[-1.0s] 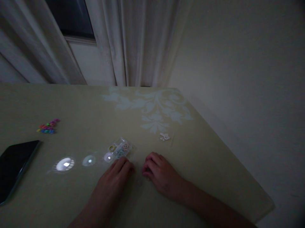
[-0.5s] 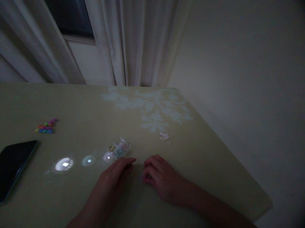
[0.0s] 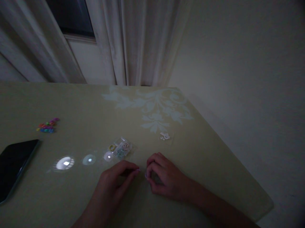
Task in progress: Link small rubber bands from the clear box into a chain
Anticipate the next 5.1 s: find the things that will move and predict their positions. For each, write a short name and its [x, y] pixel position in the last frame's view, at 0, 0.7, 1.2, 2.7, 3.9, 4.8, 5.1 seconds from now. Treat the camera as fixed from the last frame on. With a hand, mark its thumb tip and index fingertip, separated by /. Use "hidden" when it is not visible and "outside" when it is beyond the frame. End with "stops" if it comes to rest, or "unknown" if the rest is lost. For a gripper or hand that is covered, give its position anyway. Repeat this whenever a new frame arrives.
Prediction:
small bunch of pink and purple rubber bands: [146, 174] [143, 177] [145, 173] [143, 178] [136, 169] [141, 172] [143, 177]
left hand: [136, 171]/[138, 173] [140, 175]/[144, 176] [145, 176]/[146, 178] [144, 181]/[145, 187] [137, 170]/[135, 174] [144, 177]/[144, 176] [147, 181]/[146, 183]
right hand: [149, 182]/[148, 179] [145, 187]/[145, 183] [146, 178]/[147, 175] [146, 181]/[146, 177] [141, 194]/[143, 185] [152, 178]/[153, 176] [150, 179]/[151, 177]

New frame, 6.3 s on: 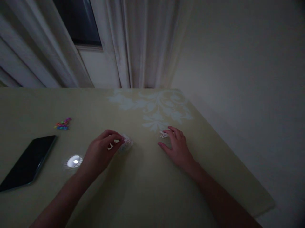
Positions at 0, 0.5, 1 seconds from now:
left hand: [124, 142]/[124, 143] [122, 137]/[122, 140] [123, 135]/[123, 139]

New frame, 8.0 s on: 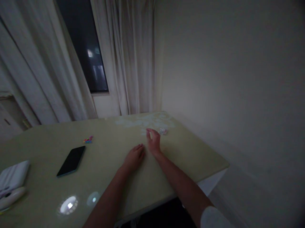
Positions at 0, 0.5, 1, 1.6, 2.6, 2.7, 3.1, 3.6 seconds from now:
clear plastic box of rubber bands: [163, 132] [148, 147] [146, 153] [138, 147] [135, 150] [135, 149] [125, 145] [123, 147]
clear lid with white clips: hidden hidden [147, 151] [159, 141] stops
left hand: [146, 153]/[146, 148] [146, 154]/[145, 145] [147, 159]/[144, 147] [141, 150]/[138, 141] [133, 149]/[138, 138] [132, 148]/[138, 137] [129, 145]/[123, 135] [127, 145]/[124, 140]
right hand: [146, 133]/[144, 130] [149, 150]/[147, 144] [147, 162]/[144, 146] [155, 144]/[158, 137] [137, 156]/[138, 147] [136, 156]/[137, 148] [135, 155]/[135, 151] [139, 152]/[139, 150]

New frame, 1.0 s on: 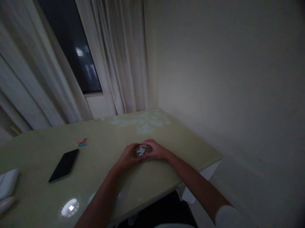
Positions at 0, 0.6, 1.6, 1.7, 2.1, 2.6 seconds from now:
clear plastic box of rubber bands: [141, 151] [134, 146] [130, 149] [130, 148] [119, 145] [118, 147]
clear lid with white clips: [142, 149] [154, 138] stops
left hand: [143, 157]/[140, 146] [136, 149]/[133, 140] [128, 148]/[133, 137] [127, 148]/[133, 136] [124, 145]/[117, 135] [122, 145]/[119, 140]
right hand: [143, 160]/[139, 145] [151, 142]/[153, 135] [133, 155]/[134, 146] [132, 155]/[133, 147] [131, 154]/[131, 150] [135, 151]/[135, 148]

